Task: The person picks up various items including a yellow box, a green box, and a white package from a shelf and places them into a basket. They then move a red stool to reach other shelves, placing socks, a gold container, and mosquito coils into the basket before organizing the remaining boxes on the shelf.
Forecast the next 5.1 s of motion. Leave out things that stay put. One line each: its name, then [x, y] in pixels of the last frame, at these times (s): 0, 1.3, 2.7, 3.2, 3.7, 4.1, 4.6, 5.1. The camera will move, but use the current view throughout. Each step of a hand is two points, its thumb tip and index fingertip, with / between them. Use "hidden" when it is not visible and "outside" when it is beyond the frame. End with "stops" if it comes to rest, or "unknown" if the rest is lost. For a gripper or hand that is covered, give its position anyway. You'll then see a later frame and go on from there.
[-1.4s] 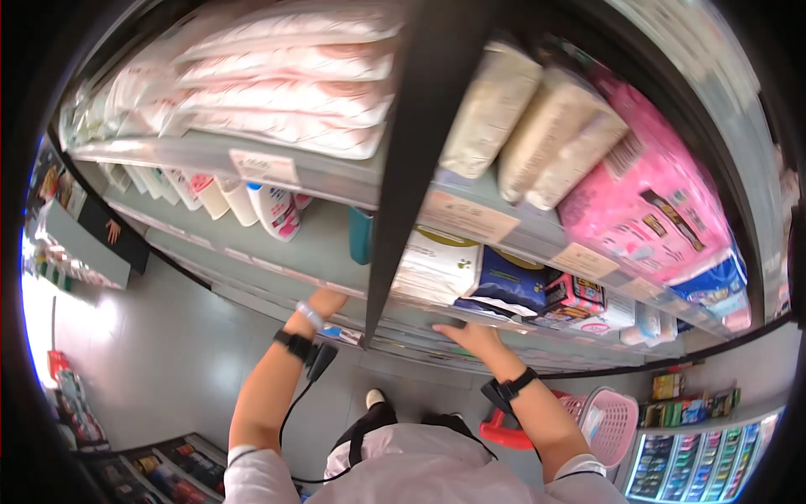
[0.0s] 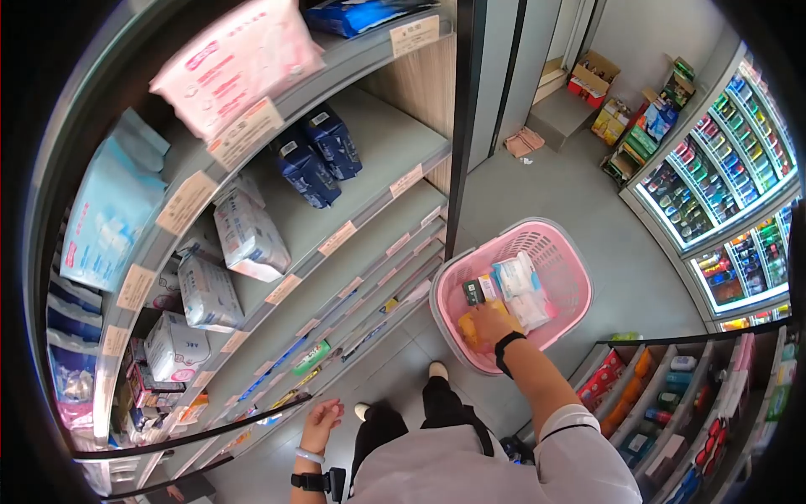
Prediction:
yellow soap pack: [470, 330] [421, 357] [359, 398] [338, 399] [294, 422] [270, 464] [237, 473] [238, 481]
yellow soap pack: hidden [494, 318] [492, 313] [490, 333] [375, 374] [267, 427] [221, 442] [210, 395]
left hand: [335, 407]/[338, 401] [409, 363]/[404, 338] [347, 407]/[345, 392] [324, 408]/[324, 393] [265, 422]/[283, 402] [242, 463]/[261, 428] [220, 477]/[230, 453] [226, 485]/[232, 467]
right hand: [476, 324]/[476, 315] [451, 348]/[448, 339] [483, 333]/[485, 313] [502, 343]/[513, 321] [408, 375]/[408, 360] [279, 425]/[276, 397] [232, 451]/[226, 413] [204, 395]/[211, 374]

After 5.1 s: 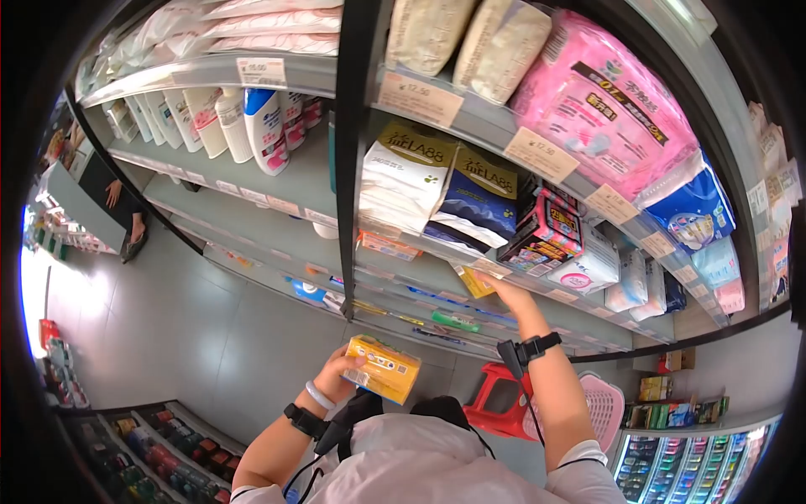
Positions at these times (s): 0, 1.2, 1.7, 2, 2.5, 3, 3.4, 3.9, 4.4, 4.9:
yellow soap pack: [382, 369] [444, 341] [467, 347] [467, 355] [510, 308] [475, 275] hidden hidden hidden hidden
yellow soap pack: [476, 280] [458, 271] [458, 271] [458, 271] [458, 271] hidden hidden hidden hidden hidden
left hand: [361, 359]/[377, 344] [430, 329]/[434, 317] [453, 332]/[456, 322] [454, 359]/[458, 350] [493, 317]/[489, 306] [472, 278]/[471, 266] [497, 279]/[487, 263] [483, 288]/[468, 277] [468, 283]/[458, 274] [466, 300]/[478, 282]
right hand: [475, 274]/[479, 264] [465, 353]/[464, 325] [489, 348]/[491, 322] [488, 340]/[491, 317] [514, 335]/[512, 321] [531, 274]/[537, 264] [531, 262]/[539, 250] [536, 269]/[547, 257] [533, 281]/[544, 267] [505, 279]/[496, 282]

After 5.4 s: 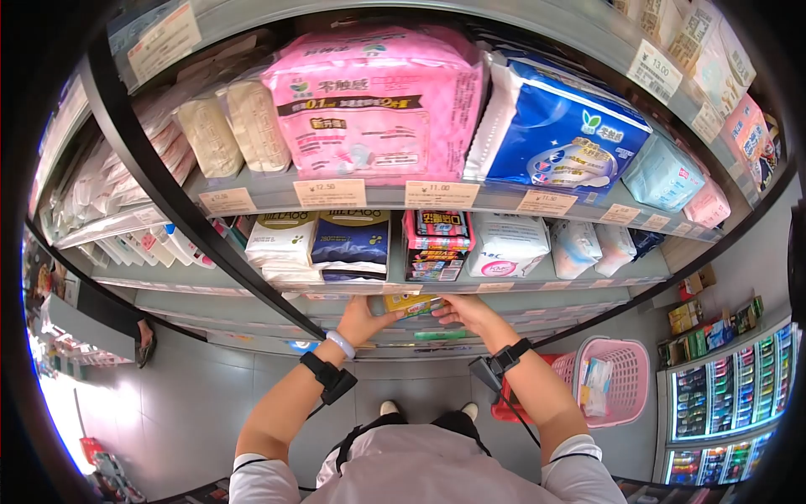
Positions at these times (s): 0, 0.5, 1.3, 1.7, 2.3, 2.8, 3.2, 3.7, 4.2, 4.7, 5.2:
yellow soap pack: [408, 302] [405, 316] [407, 361] [406, 378] [420, 299] [416, 294] [413, 296] [419, 294] [413, 299] [406, 300] [402, 296]
left hand: [395, 309]/[384, 286] [397, 337]/[404, 326] [390, 371]/[390, 349] [394, 391]/[384, 372] [408, 302]/[396, 279] [402, 296]/[395, 278] [398, 298]/[389, 283] [402, 296]/[396, 281] [392, 277]/[389, 264] [385, 286]/[380, 274] [432, 354]/[434, 350]
right hand: [438, 290]/[435, 296] [424, 297]/[421, 293] [421, 347]/[416, 325] [456, 291]/[457, 275] [449, 274]/[451, 262] [452, 266]/[453, 258] [457, 273]/[456, 267] [457, 274]/[454, 272] [457, 296]/[456, 298] [432, 276]/[433, 268] [509, 349]/[514, 339]

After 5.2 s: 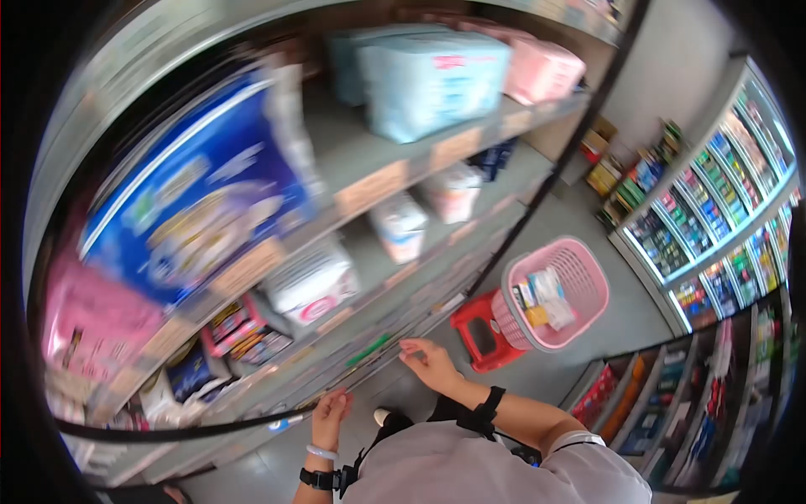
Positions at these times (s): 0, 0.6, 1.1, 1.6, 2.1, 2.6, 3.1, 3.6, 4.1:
yellow soap pack: [536, 316] [547, 298] [554, 300] [572, 292] [455, 380] [344, 371] [305, 298] hidden hidden
left hand: [341, 397]/[345, 389] [453, 343]/[449, 340] [472, 332]/[465, 331] [527, 314]/[515, 303] [443, 379]/[433, 365] [364, 398]/[351, 383] [365, 432]/[361, 423] [307, 389]/[283, 375] [309, 379]/[282, 362]
right hand: [405, 353]/[407, 339] [539, 309]/[543, 301] [547, 304]/[553, 303] [579, 288]/[558, 282] [450, 339]/[430, 329] [375, 346]/[370, 345] [319, 281]/[324, 269] [307, 263]/[308, 253] [301, 272]/[300, 261]

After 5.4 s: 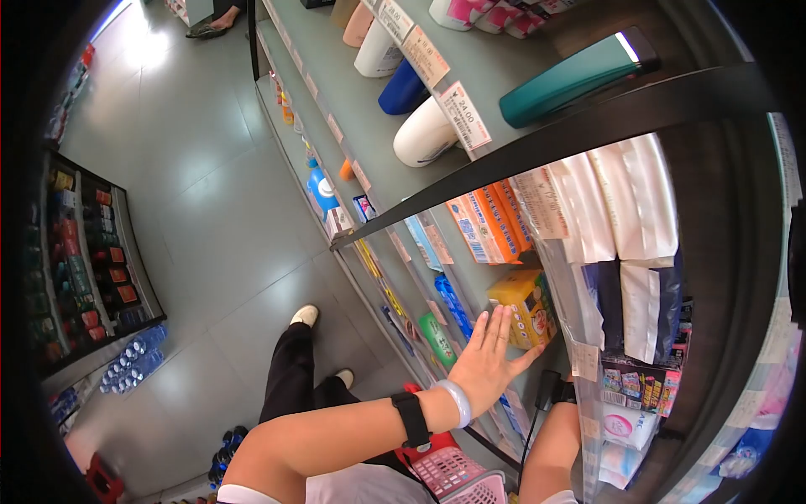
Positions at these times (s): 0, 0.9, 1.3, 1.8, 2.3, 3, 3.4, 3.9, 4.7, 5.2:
dark green box: [462, 471] [462, 471] [462, 471] [462, 471] [462, 471] [464, 477] outside [508, 485] [544, 394] [528, 379]
left hand: [503, 366]/[545, 341] [428, 400]/[453, 371] [415, 426]/[428, 411] [456, 483]/[465, 471] [447, 487]/[457, 475] [452, 486]/[461, 473] [479, 494]/[487, 480] [508, 479]/[511, 457] [539, 357]/[538, 342] [517, 328]/[513, 312]
right hand: [527, 315]/[535, 303] [540, 363]/[553, 352] [499, 471]/[512, 461] outside [459, 478]/[462, 486] [458, 480]/[456, 484] outside [521, 499]/[512, 484] [553, 415]/[549, 403] [537, 399]/[535, 389]

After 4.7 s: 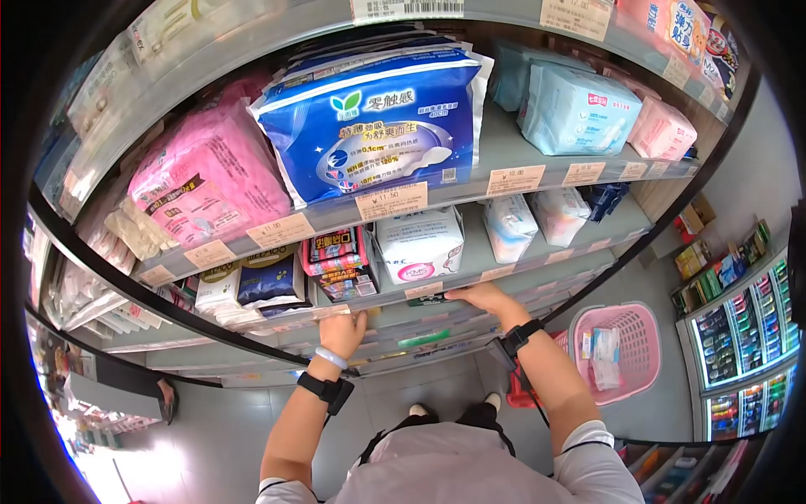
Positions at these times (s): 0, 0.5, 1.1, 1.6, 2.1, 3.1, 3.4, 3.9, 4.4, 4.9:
small white and yellow box: [587, 345] [587, 345] [587, 345] [587, 345] [587, 345] [587, 345] [587, 345] [585, 343] [615, 336] [576, 293]
left hand: [364, 313]/[358, 309] [359, 312]/[353, 309] [362, 312]/[354, 311] [363, 311]/[358, 308] [362, 312]/[357, 309] [471, 368]/[474, 360] [522, 359]/[522, 351] [529, 379]/[527, 369] [548, 364]/[547, 354] [491, 334]/[491, 320]
right hand: [447, 296]/[449, 288] [443, 298]/[447, 290] [442, 298]/[443, 288] [443, 296]/[445, 287] [443, 297]/[444, 287] [572, 345]/[571, 336] [595, 352]/[600, 350] [579, 353]/[584, 357] [616, 346]/[613, 346] [589, 307]/[584, 293]

